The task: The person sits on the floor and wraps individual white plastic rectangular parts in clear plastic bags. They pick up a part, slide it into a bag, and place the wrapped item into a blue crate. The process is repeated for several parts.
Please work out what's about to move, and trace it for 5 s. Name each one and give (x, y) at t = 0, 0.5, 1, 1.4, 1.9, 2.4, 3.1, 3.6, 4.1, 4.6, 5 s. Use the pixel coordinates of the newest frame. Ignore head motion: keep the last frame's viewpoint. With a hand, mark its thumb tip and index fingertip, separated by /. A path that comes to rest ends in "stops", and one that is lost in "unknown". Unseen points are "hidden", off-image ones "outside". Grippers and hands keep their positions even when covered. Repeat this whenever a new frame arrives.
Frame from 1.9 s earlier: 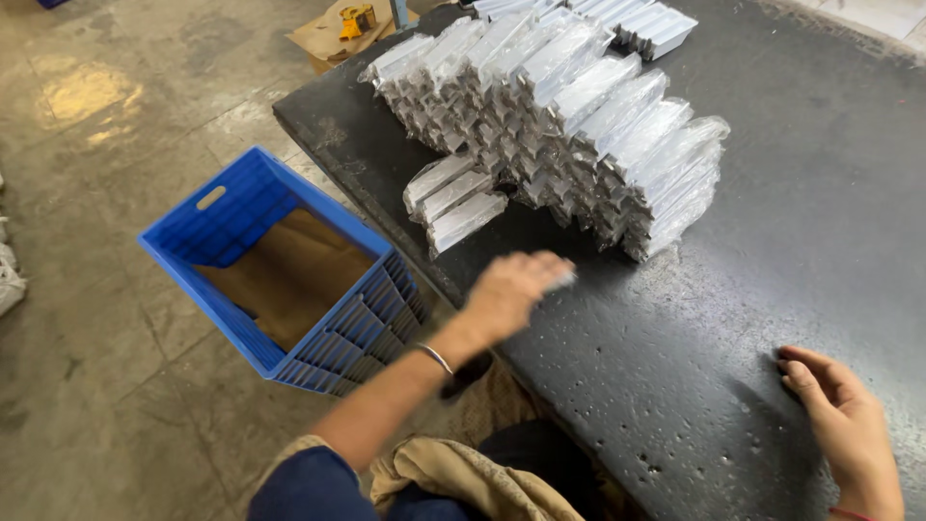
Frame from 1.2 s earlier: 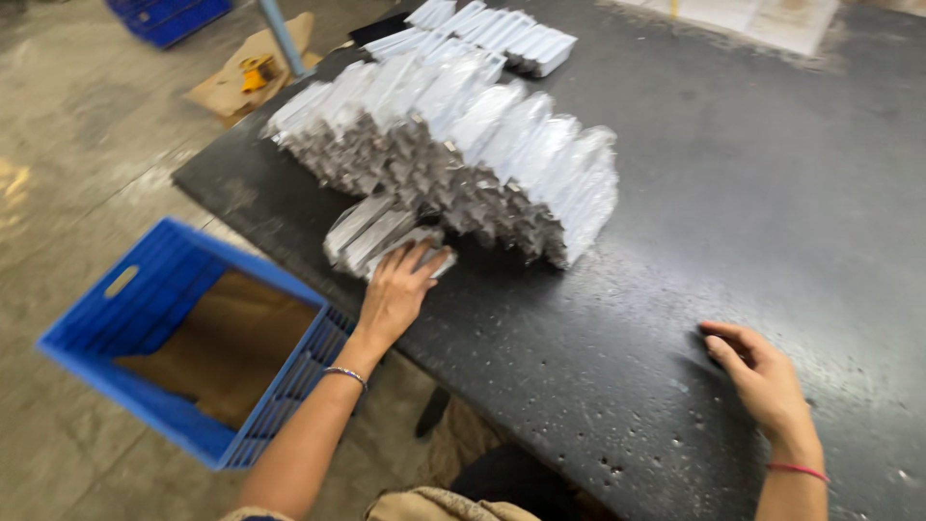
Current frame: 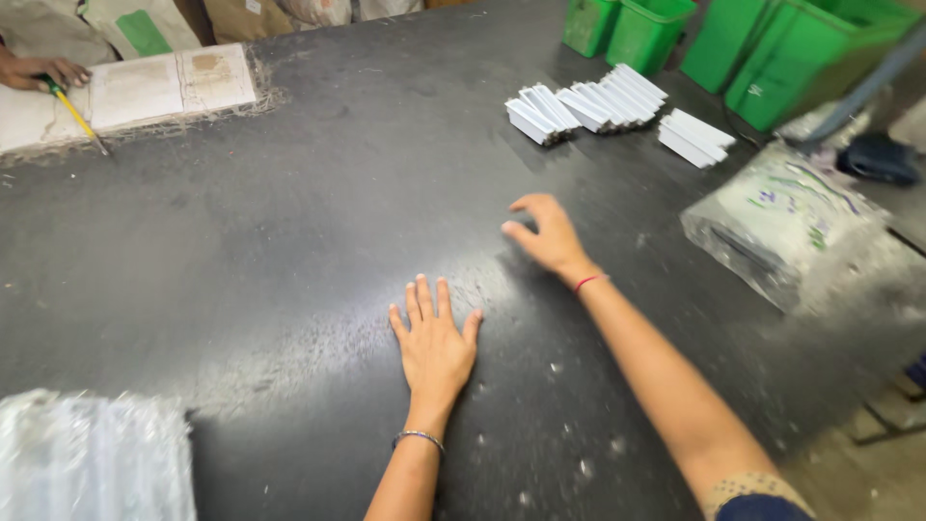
bunch of white plastic parts: (547, 111) (547, 111) (556, 116) (501, 278) (506, 352) (506, 352) (506, 352) (506, 352) (505, 365) (505, 357) (505, 366)
white rectangular plastic part: (528, 122) (528, 122) (526, 124) (464, 291) (463, 386) stops
pair of white plastic parts: (694, 137) (694, 137) (694, 137) (694, 137) (694, 137) (708, 142) (691, 163) (545, 344) (544, 355) stops
pair of white plastic parts: (589, 107) (589, 107) (589, 107) (589, 107) (589, 107) (589, 107) (589, 107) (589, 107) (589, 107) (608, 110) (596, 147)
left hand: (476, 314)/(436, 282) (489, 286)/(450, 257) (486, 278)/(454, 253) (436, 270)/(428, 245) (456, 315)/(466, 306) (468, 298)/(476, 288) (475, 276)/(485, 269) (489, 306)/(512, 294) (486, 296)/(511, 296) (502, 339)/(521, 304) (502, 334)/(519, 298)
right hand: (507, 228)/(516, 209) (534, 149)/(542, 118) (531, 147)/(542, 132) (492, 337)/(496, 318) (566, 233)/(566, 227) (678, 153)/(733, 114) (672, 175)/(695, 160) (534, 373)/(547, 325) (595, 133)/(606, 104) (602, 136)/(613, 125) (596, 166)/(607, 162)

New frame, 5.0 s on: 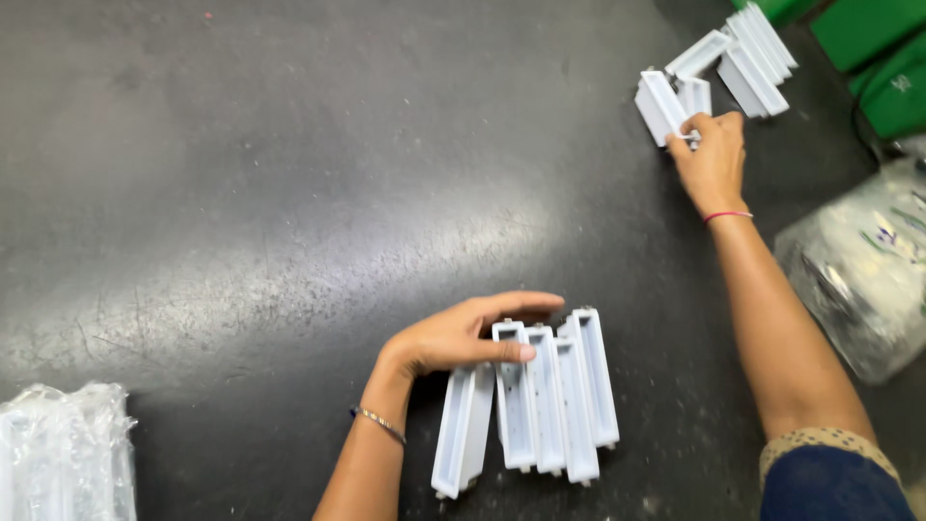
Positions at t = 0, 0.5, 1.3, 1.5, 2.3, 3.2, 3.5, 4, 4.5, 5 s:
bunch of white plastic parts: (530, 398) (498, 385) stops
white rectangular plastic part: (462, 430) (462, 430) (462, 430) (462, 430) (433, 420) (445, 381) stops
pair of white plastic parts: (673, 110) (620, 346) (621, 375) stops
white rectangular plastic part: (699, 55) (699, 55) (702, 59) (700, 69) (663, 372) (654, 372) stops
white rectangular plastic part: (750, 84) (750, 84) (750, 84) (750, 84) (750, 84) (750, 84) (735, 77) (734, 78) (730, 77) (721, 116)
bunch of white plastic parts: (758, 51) (758, 51) (758, 51) (758, 51) (758, 51) (758, 51) (752, 47) (744, 46) (748, 47) (752, 88)
white rectangular plastic part: hidden hidden hidden hidden hidden (762, 35) (762, 35) (758, 33) (769, 42) (765, 85)
left hand: (534, 360)/(556, 306) (525, 349)/(547, 298) (495, 290)/(507, 254) (501, 298)/(514, 259) (419, 361)/(444, 346) (419, 241)/(411, 231) (432, 248)/(427, 245) (438, 261)/(434, 255) (438, 261)/(435, 257) (437, 251)/(435, 246)
right hand: (668, 137)/(684, 135) (618, 413)/(629, 394) (636, 94)/(685, 43) (653, 93)/(696, 60) (656, 429)/(657, 396) (702, 161)/(737, 125) (720, 95)/(773, 45) (717, 98)/(752, 59) (711, 97)/(738, 55) (704, 135)/(741, 107)

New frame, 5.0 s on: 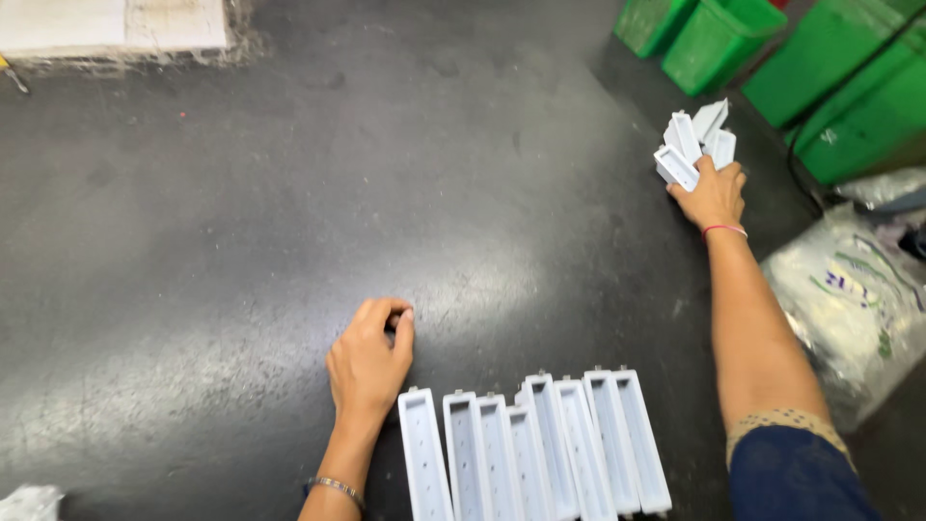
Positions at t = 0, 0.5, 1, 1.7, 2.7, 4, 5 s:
white rectangular plastic part: (677, 169) (682, 368) (682, 496) (637, 398) stops
bunch of white plastic parts: (700, 143) (706, 320) (708, 421) (705, 436) stops
white rectangular plastic part: (709, 120) (709, 120) (709, 120) (709, 120) (663, 164) outside outside
left hand: (405, 315)/(403, 310) (399, 311)/(397, 308) (399, 308)/(397, 306) (402, 314)/(400, 310) (397, 313)/(395, 309) (345, 445)/(334, 385) (364, 410)/(369, 375)
right hand: (664, 187)/(695, 160) (671, 390)/(704, 365) (671, 508)/(700, 464) (688, 317)/(704, 331) (648, 183)/(664, 181) (596, 468)/(614, 444) (609, 321)/(616, 309)

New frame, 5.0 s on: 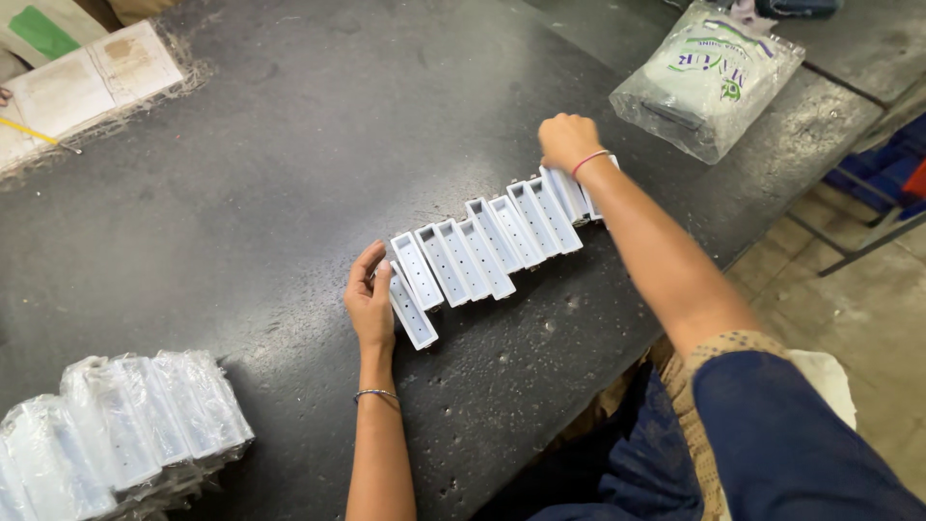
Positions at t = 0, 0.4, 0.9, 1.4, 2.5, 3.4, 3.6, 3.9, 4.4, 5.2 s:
bunch of white plastic parts: (605, 181) (605, 181) (595, 198) stops
clear plastic bag: hidden hidden hidden hidden (849, 431) (849, 431) (810, 404) (903, 376) (445, 440) outside
left hand: (384, 265)/(379, 245) (388, 262)/(382, 242) (375, 264)/(374, 246) (345, 267)/(353, 250) (328, 269)/(334, 255) (333, 267)/(340, 253) (324, 266)/(332, 252) (325, 276)/(320, 260) (447, 339)/(451, 325) (359, 387)/(353, 386)
right hand: (546, 160)/(548, 149) (564, 136)/(570, 127) (565, 138)/(563, 131) (798, 370)/(775, 375) (827, 423)/(810, 417) (708, 406)/(752, 383) (734, 386)/(729, 390) (879, 381)/(866, 380) (538, 310)/(520, 312) (438, 395)/(422, 326)

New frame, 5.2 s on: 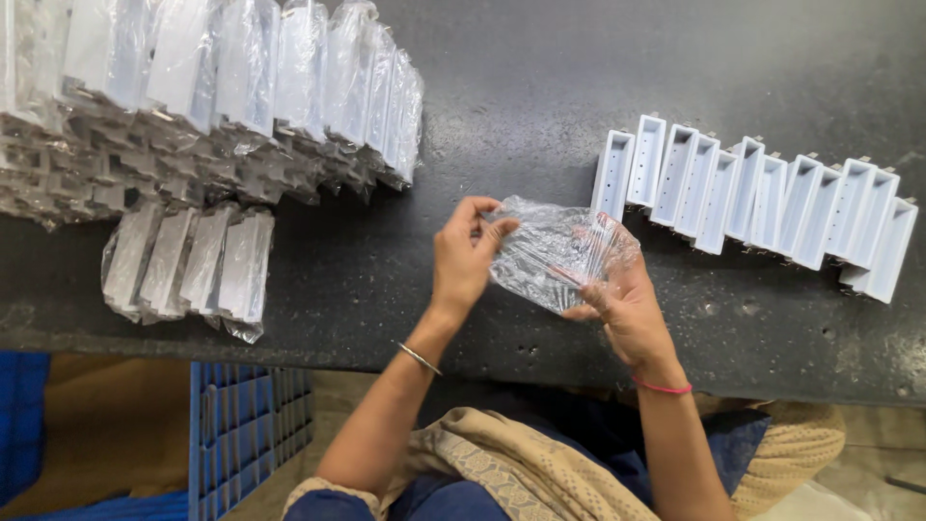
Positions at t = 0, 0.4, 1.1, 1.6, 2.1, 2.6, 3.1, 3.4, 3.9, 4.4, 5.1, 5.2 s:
white rectangular plastic part: (612, 175) (612, 175) (604, 206) (582, 280) (554, 248) (545, 238) (538, 240) (532, 246) (525, 260) (514, 295) (541, 297) (542, 297)
clear plastic bag: (557, 253) (513, 240) (504, 242) (540, 240) (543, 235) (561, 246) (573, 249) (581, 247) (598, 279) (583, 291) (639, 300) (640, 302)
left hand: (517, 221)/(505, 217) (512, 226)/(478, 185) (533, 257)/(511, 210) (554, 269)/(556, 229) (513, 287)/(522, 262) (550, 313)/(555, 300) (562, 319)/(565, 307) (556, 313)/(576, 294) (541, 268)/(555, 206) (545, 260)/(525, 245) (570, 286)/(551, 278) (577, 287)/(557, 277)
right hand: (575, 282)/(602, 218) (534, 287)/(561, 219) (590, 248)/(608, 246) (624, 290)/(620, 294) (579, 289)/(572, 290) (567, 279)/(557, 276) (556, 301)/(555, 266) (568, 312)/(547, 267) (559, 301)/(551, 281) (613, 269)/(615, 245) (614, 266)/(615, 248) (600, 279)/(596, 244)

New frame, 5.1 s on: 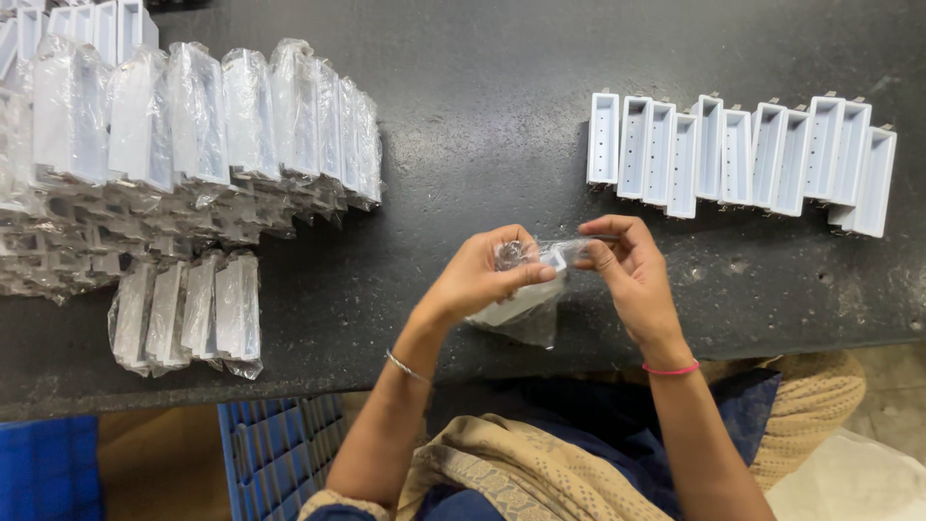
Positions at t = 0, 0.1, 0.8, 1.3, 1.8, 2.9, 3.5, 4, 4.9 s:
white rectangular plastic part: (521, 289) (520, 290) (540, 278) (538, 300) (539, 306) (518, 258) (539, 267) (534, 270) (539, 259)
clear plastic bag: (532, 282) (531, 285) (537, 256) (540, 282) (541, 284) (535, 245) (545, 262) stops
left hand: (548, 275)/(532, 270) (554, 274)/(535, 268) (501, 307)/(473, 224) (543, 263)/(529, 251) (545, 273)/(517, 233) (527, 249)/(514, 229) (525, 269)/(536, 243) (521, 275)/(540, 249) (536, 267)/(538, 241)
right hand: (593, 247)/(592, 229) (580, 262)/(574, 227) (564, 272)/(549, 253) (555, 288)/(537, 264) (551, 294)/(530, 269) (603, 238)/(596, 225) (564, 257)/(551, 232) (548, 254)/(548, 244) (569, 243)/(560, 227)

